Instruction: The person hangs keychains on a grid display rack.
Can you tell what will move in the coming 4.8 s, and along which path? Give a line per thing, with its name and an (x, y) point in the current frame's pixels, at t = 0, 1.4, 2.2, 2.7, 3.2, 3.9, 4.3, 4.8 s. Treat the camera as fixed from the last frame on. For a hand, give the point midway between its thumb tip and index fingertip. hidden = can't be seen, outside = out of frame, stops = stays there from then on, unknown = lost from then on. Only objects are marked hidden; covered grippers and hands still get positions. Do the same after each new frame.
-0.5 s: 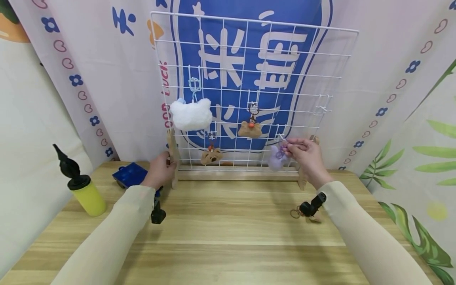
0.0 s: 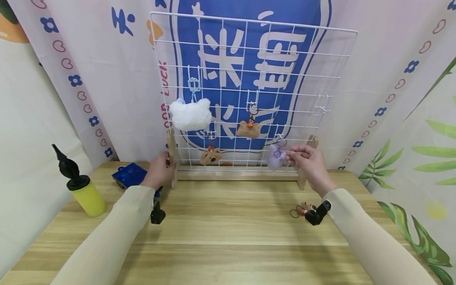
brown plush keychain with orange bead: (305, 211) hidden hidden hidden (311, 218) (290, 195) (300, 169) (317, 135)
right hand: (284, 153) (284, 213) (285, 213) (286, 214) (291, 205) (299, 180) (307, 156) (329, 118)

